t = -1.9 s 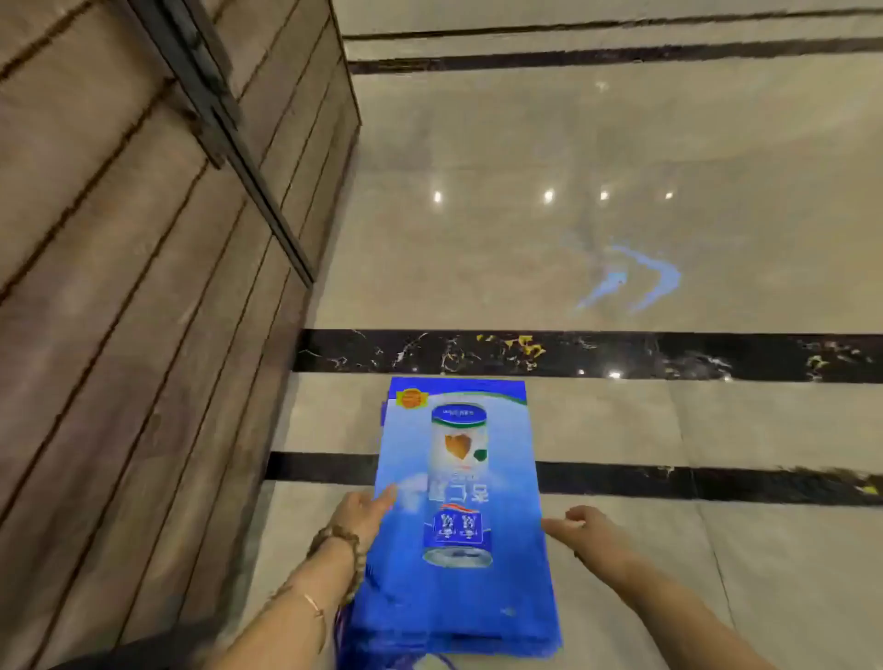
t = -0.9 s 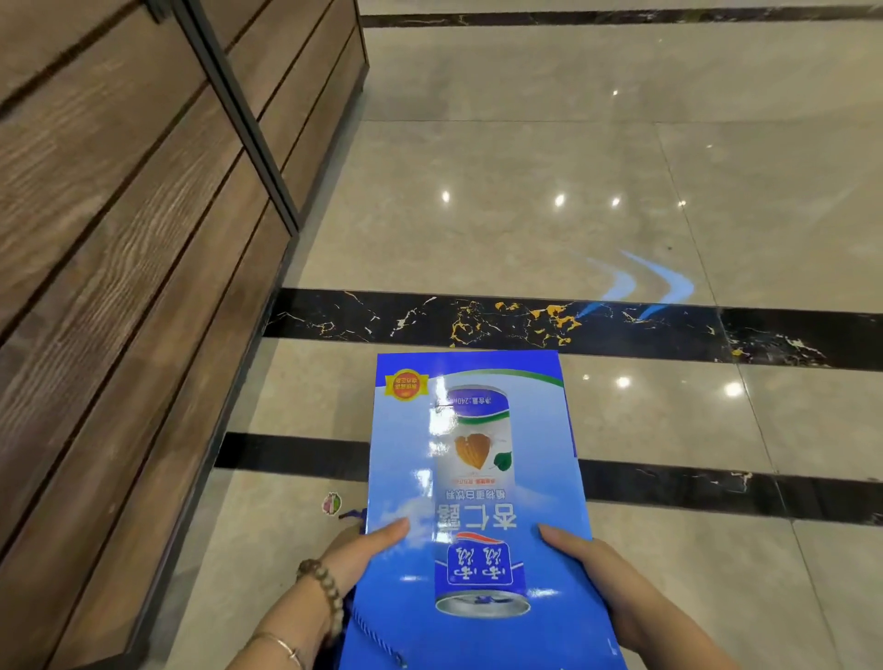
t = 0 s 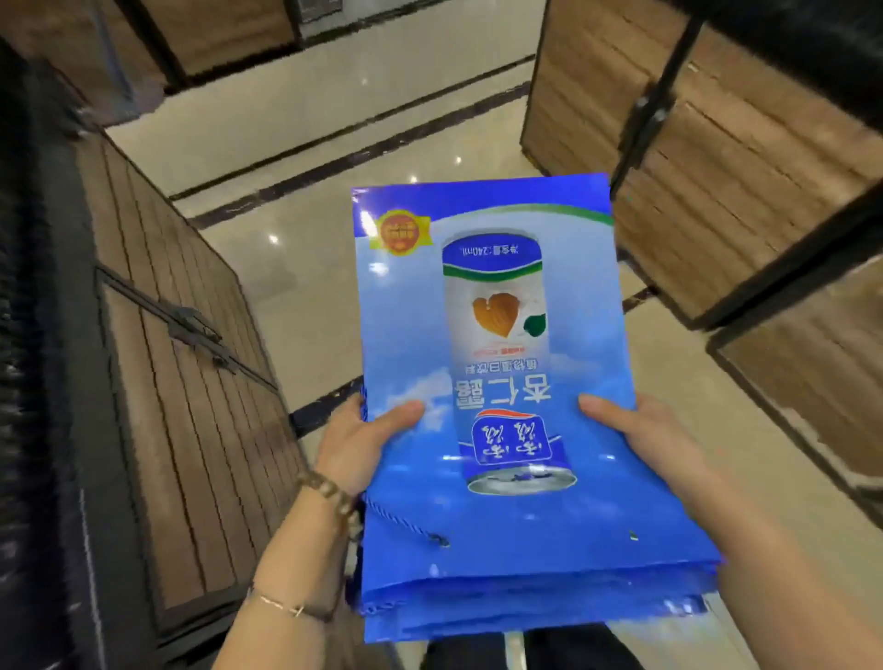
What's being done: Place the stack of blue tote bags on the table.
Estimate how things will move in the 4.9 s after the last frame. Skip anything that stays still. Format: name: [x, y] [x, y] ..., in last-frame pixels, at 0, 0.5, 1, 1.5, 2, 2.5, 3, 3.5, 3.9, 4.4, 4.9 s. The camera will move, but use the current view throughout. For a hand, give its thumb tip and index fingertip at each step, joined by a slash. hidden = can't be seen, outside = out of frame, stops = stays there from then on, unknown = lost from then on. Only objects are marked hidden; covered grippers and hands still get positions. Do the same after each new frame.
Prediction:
stack of blue tote bags: [508, 407] outside hidden hidden hidden hidden hidden hidden hidden hidden hidden
blue tote bag with rope handles: [508, 376] outside hidden hidden hidden hidden hidden hidden hidden hidden hidden
left hand: [418, 408]/[419, 390] outside unknown
right hand: [579, 398]/[573, 398] outside unknown

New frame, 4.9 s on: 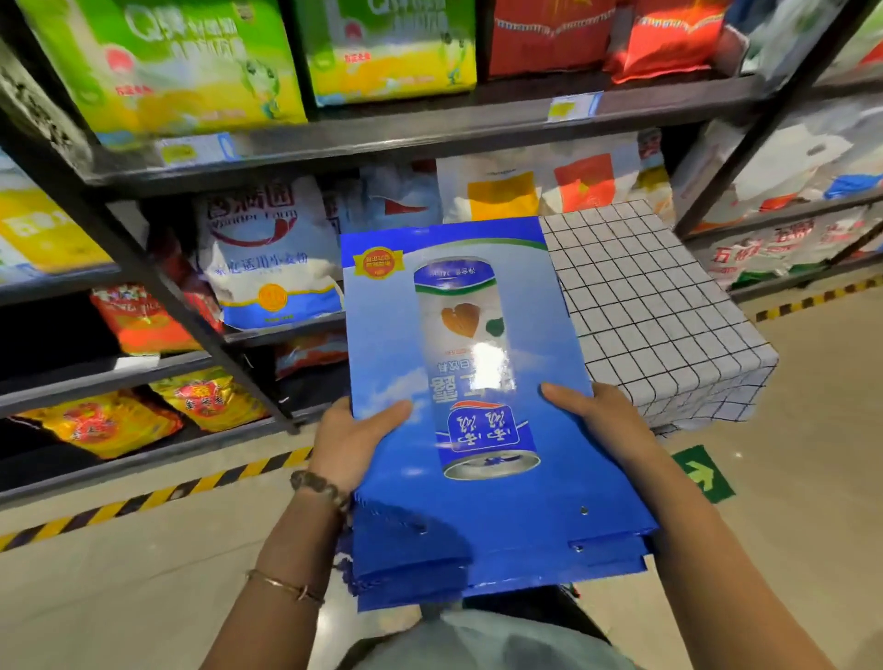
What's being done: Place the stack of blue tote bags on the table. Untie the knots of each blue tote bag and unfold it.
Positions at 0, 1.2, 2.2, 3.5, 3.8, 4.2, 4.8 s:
stack of blue tote bags: [477, 403] [509, 344] [534, 373] stops
blue tote bag with rope handles: [475, 383] [496, 302] [532, 317] [526, 320] [519, 318] [534, 329] [524, 322]
left hand: [405, 411]/[404, 398] [453, 313]/[427, 337] [497, 365]/[498, 334] [566, 330]/[559, 349] [550, 317]/[553, 346] [568, 318]/[563, 354] [568, 360]/[554, 345]
right hand: [540, 386]/[541, 397] [533, 307]/[538, 325] [526, 365]/[501, 352] [559, 257]/[564, 286] [555, 274]/[557, 284] [557, 332]/[557, 327] [575, 334]/[576, 344]

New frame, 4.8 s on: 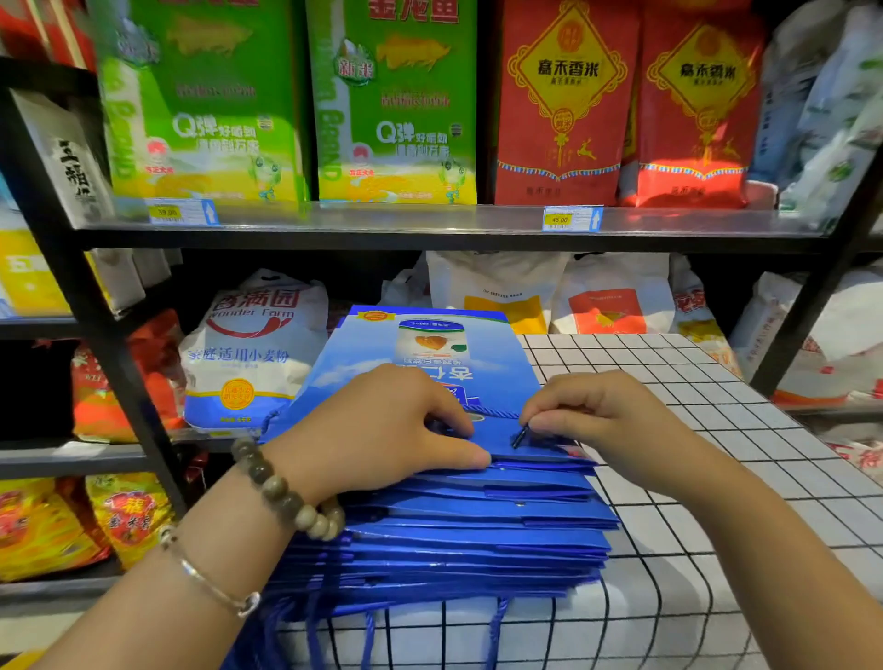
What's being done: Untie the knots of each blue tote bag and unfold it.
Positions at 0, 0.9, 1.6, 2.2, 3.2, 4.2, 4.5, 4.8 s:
blue tote bag with rope handles: [430, 378] [424, 385] [411, 372] [414, 371] [411, 373] [411, 363] [416, 346] [455, 306]
left hand: [495, 453]/[484, 433] [488, 465]/[480, 438] [478, 391]/[487, 378] [520, 415]/[484, 424] [510, 381]/[508, 397] [520, 406]/[499, 378] [486, 326]/[482, 339] [486, 264]/[478, 286]
right hand: [522, 419]/[515, 427] [507, 427]/[507, 439] [500, 440]/[491, 454] [499, 433]/[497, 456] [509, 434]/[536, 429] [515, 384]/[536, 382] [582, 336]/[593, 387] [417, 412]/[426, 382]

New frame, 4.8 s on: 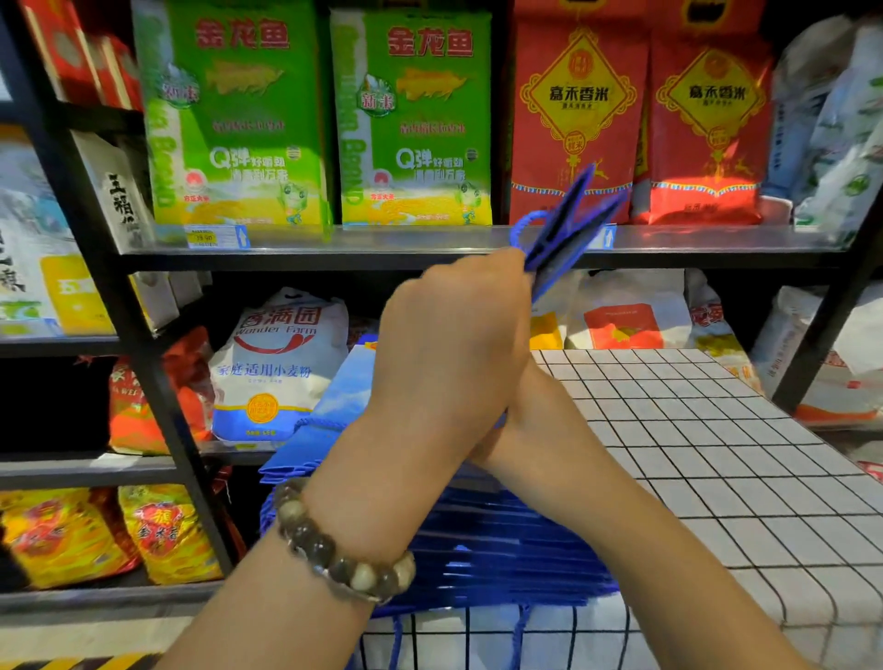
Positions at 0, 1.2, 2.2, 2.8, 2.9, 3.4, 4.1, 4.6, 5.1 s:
blue tote bag with rope handles: [476, 325] [436, 388] [438, 392] [448, 398] [446, 399] [423, 389] [415, 388] stops
left hand: [505, 287]/[498, 307] [502, 413]/[488, 429] [538, 415]/[546, 417] [479, 323]/[466, 352] [473, 312]/[464, 336] [420, 407]/[418, 411] [379, 394]/[368, 371] [375, 419]/[371, 418] [368, 383]/[369, 397]
right hand: [441, 423]/[450, 395] [507, 438]/[469, 428] [517, 334]/[506, 304] [441, 444]/[455, 437] [438, 438]/[449, 439] [419, 340]/[428, 357] [377, 377]/[379, 381] [377, 398]/[380, 409] [374, 392]/[387, 420]

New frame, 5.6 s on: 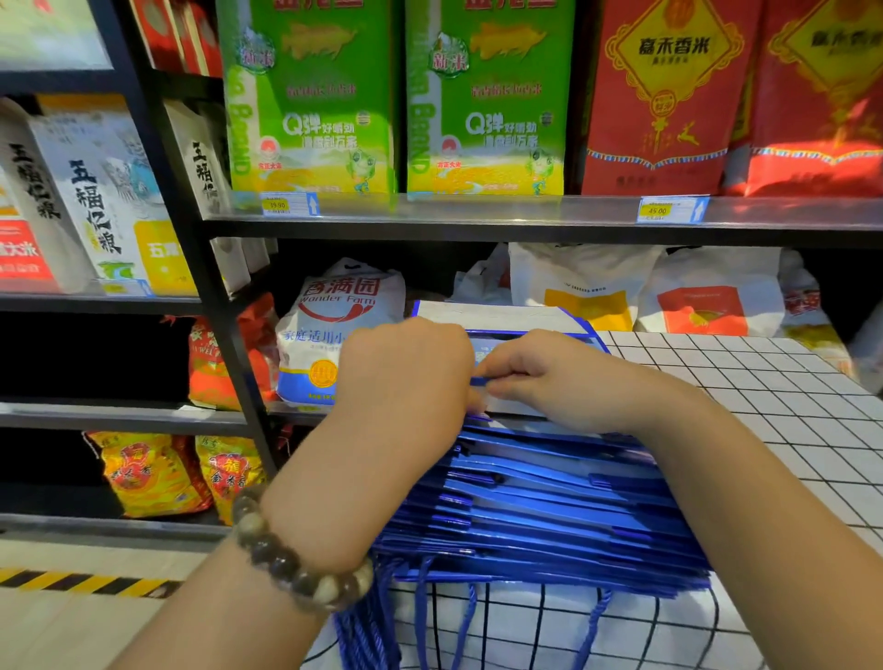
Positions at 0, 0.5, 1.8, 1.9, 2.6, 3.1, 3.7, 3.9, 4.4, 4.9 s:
blue tote bag with rope handles: [508, 354] [525, 352] [535, 360] [539, 358] [867, 371] [848, 446] [805, 435] [792, 429] [800, 435] [800, 435]
left hand: [485, 372]/[439, 369] [477, 369]/[452, 388] [457, 366]/[433, 347] [463, 363]/[446, 353] [731, 391]/[704, 379] [756, 454]/[735, 444] [839, 494]/[772, 435] [836, 484]/[769, 429] unknown
right hand: [480, 380]/[468, 398] [490, 364]/[477, 368] [607, 368]/[643, 384] [611, 360]/[649, 379] outside [875, 454]/outside [771, 435]/[770, 412] [773, 431]/[767, 404] [786, 389]/[782, 379] [606, 383]/[592, 397]

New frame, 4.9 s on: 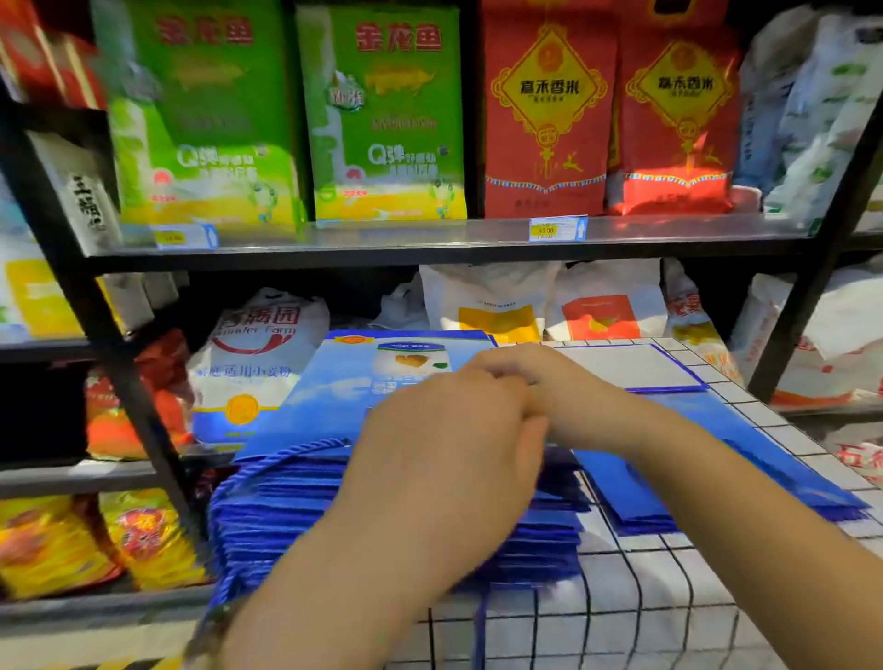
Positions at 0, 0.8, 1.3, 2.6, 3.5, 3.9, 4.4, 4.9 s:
left hand: [564, 395]/[536, 413] [370, 366]/[389, 341] [423, 269]/[442, 276] [446, 450]/[443, 438] [455, 432]/[447, 443] [458, 434]/[417, 475] [446, 385]/[446, 364] [466, 458]/[451, 401]
right hand: [464, 392]/[451, 407] [333, 454]/[338, 438] [346, 390]/[337, 442] [451, 437]/[469, 460] [463, 447]/[485, 478] [463, 442]/[468, 458] [464, 456]/[454, 449] [465, 424]/[506, 430]

